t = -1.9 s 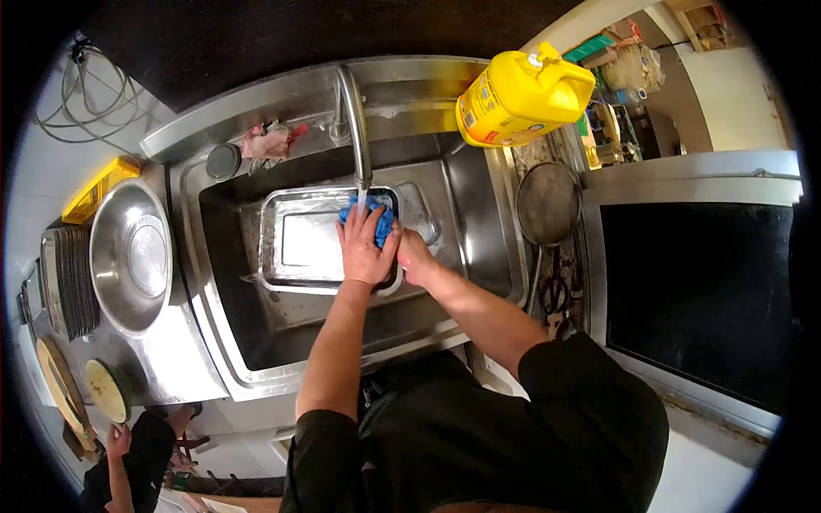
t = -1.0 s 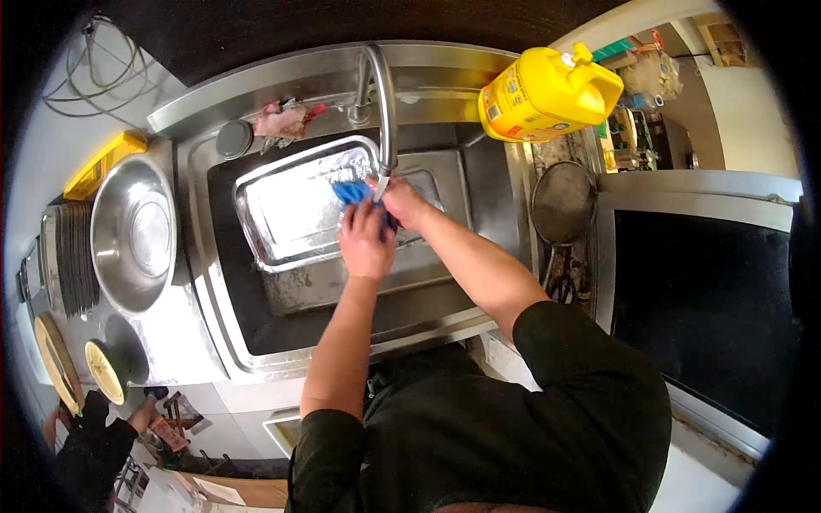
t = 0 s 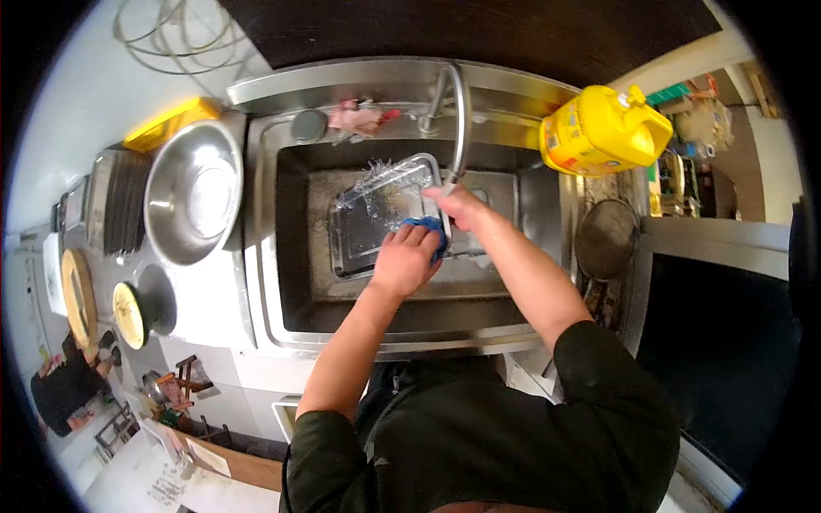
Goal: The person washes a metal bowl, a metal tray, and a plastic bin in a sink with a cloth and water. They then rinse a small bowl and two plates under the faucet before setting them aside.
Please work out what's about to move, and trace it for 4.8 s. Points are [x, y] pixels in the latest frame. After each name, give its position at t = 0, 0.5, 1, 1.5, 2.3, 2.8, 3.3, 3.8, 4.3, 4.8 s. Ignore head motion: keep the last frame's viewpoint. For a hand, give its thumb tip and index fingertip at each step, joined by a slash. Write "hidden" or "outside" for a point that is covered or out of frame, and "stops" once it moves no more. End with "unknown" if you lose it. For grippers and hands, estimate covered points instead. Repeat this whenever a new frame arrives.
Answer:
rectangular steel tray: [385, 215] [392, 213] [384, 204] [429, 193] [352, 220] [320, 245] [340, 253] [390, 250] [380, 255] [361, 281]
blue cloth: [427, 233] [382, 168] [438, 178] [357, 213] [324, 293] [310, 317] [306, 306] [301, 295] [286, 316] [279, 323]
left hand: [436, 263]/[434, 239] [385, 175]/[381, 160] [456, 191]/[442, 170] [366, 208]/[357, 210] [299, 250]/[309, 255] [284, 277]/[296, 282] [333, 269]/[334, 281] [290, 275]/[298, 279] [274, 294]/[286, 297] [266, 302]/[280, 303]
right hand: [421, 192]/[419, 198] [421, 190]/[439, 203] [448, 185]/[437, 188] [500, 191]/[489, 200] [453, 142]/[453, 148] [450, 88]/[440, 103] [382, 263]/[364, 220] [367, 266]/[409, 237] [333, 289]/[387, 281] [272, 305]/[310, 288]

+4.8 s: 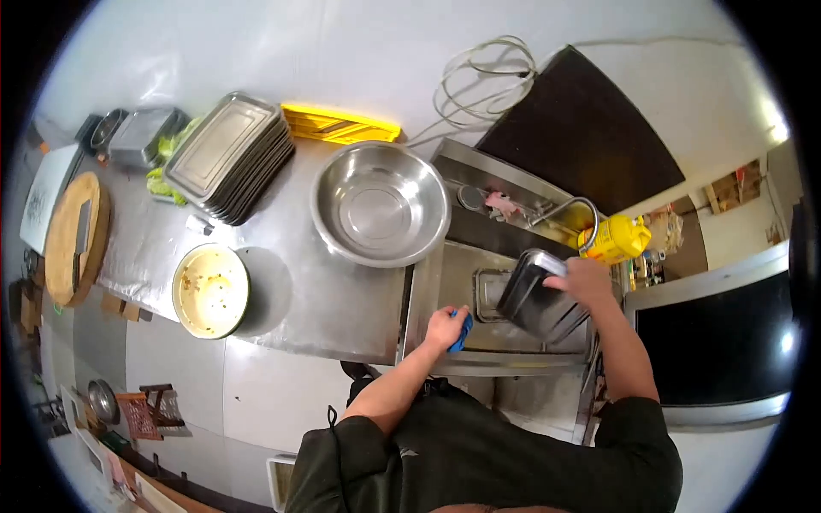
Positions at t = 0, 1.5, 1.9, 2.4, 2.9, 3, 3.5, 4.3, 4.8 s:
rectangular steel tray: [541, 295] [221, 143] [221, 143] hidden hidden hidden hidden hidden hidden
blue cloth: [460, 330] [461, 322] [515, 327] [524, 300] [510, 277] [497, 278] [486, 275] [488, 312] [492, 281]
left hand: [466, 307]/[457, 315] [447, 298]/[461, 311] [512, 305]/[511, 314] [477, 306]/[469, 304] [469, 304]/[464, 308] [466, 306]/[462, 310] [471, 304]/[467, 307] [468, 301]/[465, 306] [480, 292]/[474, 301]
right hand: [548, 283]/[573, 274] [424, 226]/[424, 221] [513, 315]/[504, 311] [526, 304]/[531, 296] [510, 282]/[514, 275] [498, 282]/[501, 276] [486, 281]/[487, 275] [493, 320]/[492, 315] [492, 291]/[493, 282]

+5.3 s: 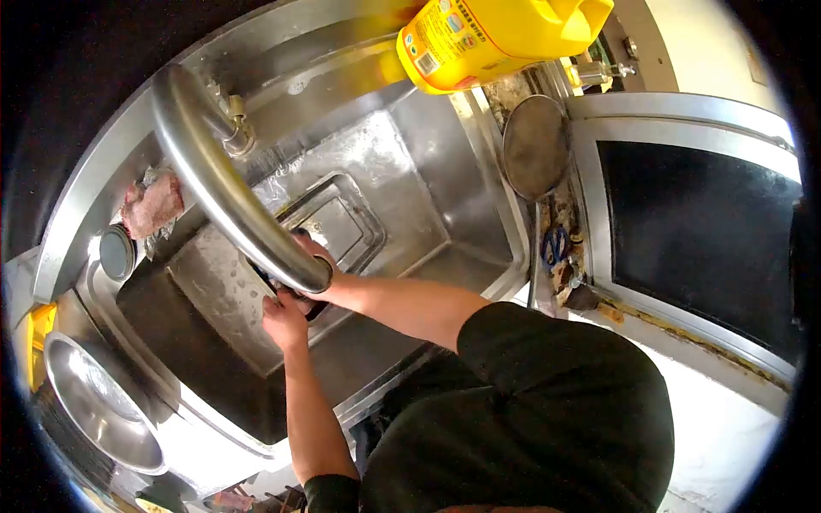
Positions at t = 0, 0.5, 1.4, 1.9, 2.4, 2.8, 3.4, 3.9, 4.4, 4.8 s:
rectangular steel tray: [317, 240] [310, 241] [271, 254] [276, 232] [273, 240] [280, 242] [280, 258] [277, 267] [293, 266] [308, 268]
blue cloth: [299, 236] [274, 226] [291, 168] [286, 270] [291, 142] [264, 138] [289, 207] [309, 213] [263, 290] [321, 194]
metal faucet handle: [236, 108] [236, 108] [236, 108] [236, 108] [236, 108] [227, 90] [243, 96] stops
left hand: [279, 287]/[280, 301] [279, 291]/[278, 304] [259, 297]/[265, 311] [257, 290]/[263, 303] [248, 297]/[248, 303] [239, 296]/[238, 294] [238, 302]/[248, 308] [248, 323]/[253, 327] [243, 329]/[254, 330] [257, 326]/[269, 331]
right hand: [285, 270]/[280, 253] [281, 230]/[288, 203] [297, 195]/[297, 181] [290, 309]/[291, 286] [267, 118]/[300, 132] [213, 91]/[247, 97] [276, 214]/[278, 179] [302, 238]/[297, 221] [287, 321]/[265, 313] [306, 232]/[303, 219]

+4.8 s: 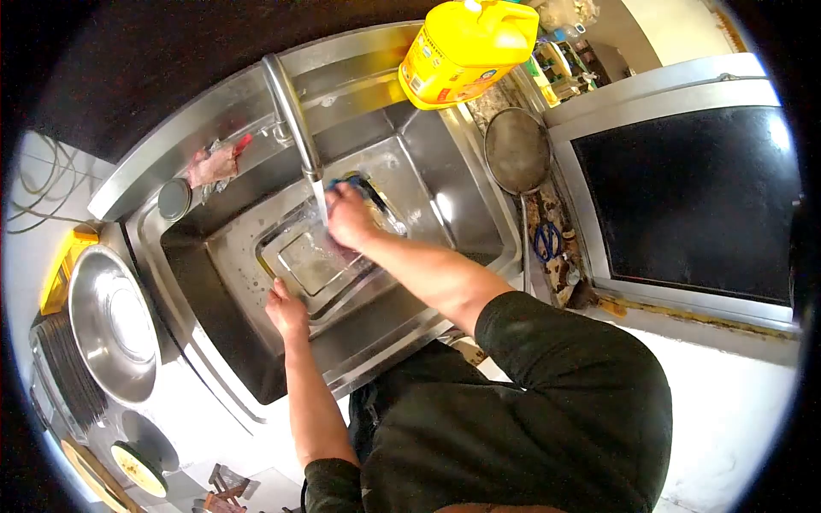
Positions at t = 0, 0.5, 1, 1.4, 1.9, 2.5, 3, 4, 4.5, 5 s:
rectangular steel tray: [326, 248] [319, 235] [303, 229] [312, 229] [310, 239] [304, 245] [330, 233] [305, 216] [309, 222] [314, 220]
blue cloth: [343, 192] [313, 212] [344, 246] [318, 197] [296, 239] [336, 214] [269, 216] [359, 233] [352, 211] [368, 224]
left hand: [276, 277]/[285, 291] [276, 275]/[277, 283] [274, 262]/[273, 268] [272, 263]/[273, 275] [250, 267]/[257, 281] [352, 216]/[326, 215] [266, 215]/[250, 204] [360, 247]/[346, 232] [349, 226]/[337, 205] [368, 240]/[368, 212]
right hand: [328, 209]/[326, 200] [312, 199]/[311, 189] [349, 230]/[351, 222] [313, 191]/[316, 178] [351, 192]/[354, 200] [352, 212]/[349, 225] [375, 216]/[377, 221] [355, 189]/[357, 201] [369, 196]/[360, 208] [377, 187]/[366, 200]

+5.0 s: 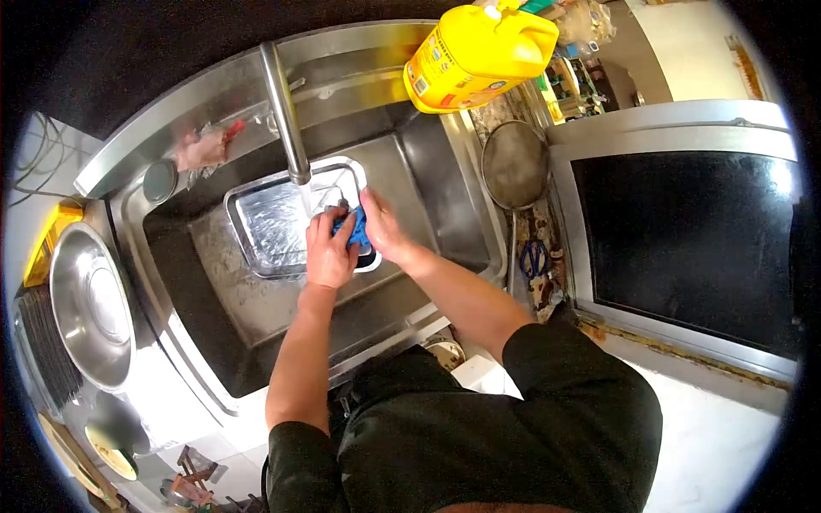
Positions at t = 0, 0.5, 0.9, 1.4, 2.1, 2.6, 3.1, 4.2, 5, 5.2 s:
rectangular steel tray: [299, 218] [307, 234] [310, 233] [295, 225] [271, 220] [271, 209] [309, 221] [295, 241] [288, 220] [280, 211]
blue cloth: [354, 226] [321, 191] [238, 217] [303, 198] [290, 273] [299, 294] [272, 175] [327, 191] [280, 240] [298, 238]
left hand: [353, 244]/[355, 215] [312, 205]/[298, 180] [237, 223]/[222, 221] [307, 221]/[288, 199] [256, 260]/[271, 246] [279, 276]/[286, 285] [277, 175]/[264, 173] [336, 208]/[318, 195] [291, 244]/[290, 239] [316, 248]/[295, 240]
right hand: [367, 191]/[355, 202] [364, 219]/[364, 221] [368, 230]/[362, 222] [340, 211]/[341, 203] [301, 190]/[295, 176] [286, 195]/[292, 204] [325, 227]/[328, 219] [345, 223]/[347, 225] [323, 230]/[327, 237] [294, 198]/[302, 206]

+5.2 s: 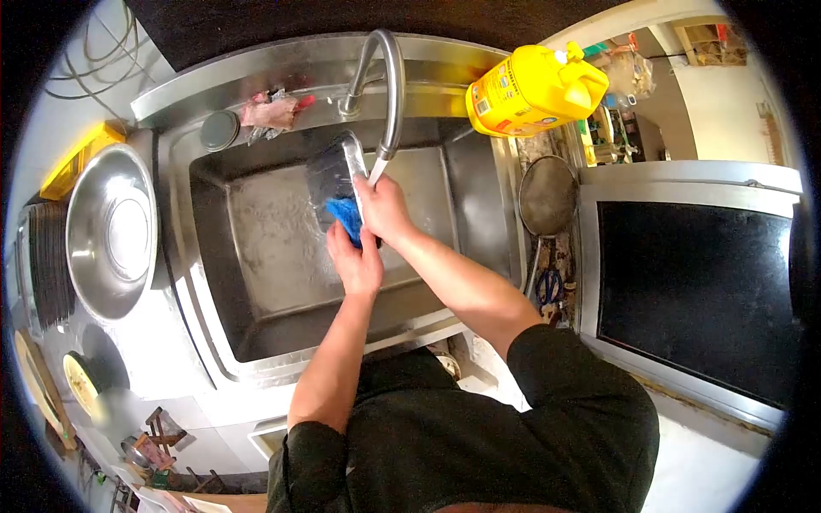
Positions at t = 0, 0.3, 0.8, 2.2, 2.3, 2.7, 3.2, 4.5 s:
rectangular steel tray: [340, 186] [340, 166] [347, 220] [329, 200] [311, 195] [330, 190] [376, 204] [300, 226]
blue cloth: [345, 218] [323, 195] [330, 159] [308, 215] [332, 210] [317, 233] [304, 232] [254, 263]
left hand: [366, 228]/[345, 217] [333, 224]/[315, 193] [324, 177]/[317, 153] [321, 227]/[306, 217] [348, 228]/[337, 212] [319, 254]/[314, 235] [321, 240]/[311, 236] [270, 279]/[261, 264]
right hand: [357, 177]/[361, 187] [344, 164]/[348, 171] [385, 196]/[398, 193] [391, 200]/[392, 216] [380, 187]/[378, 202] [406, 184]/[396, 189] [442, 202]/[434, 208] [368, 117]/[371, 111]

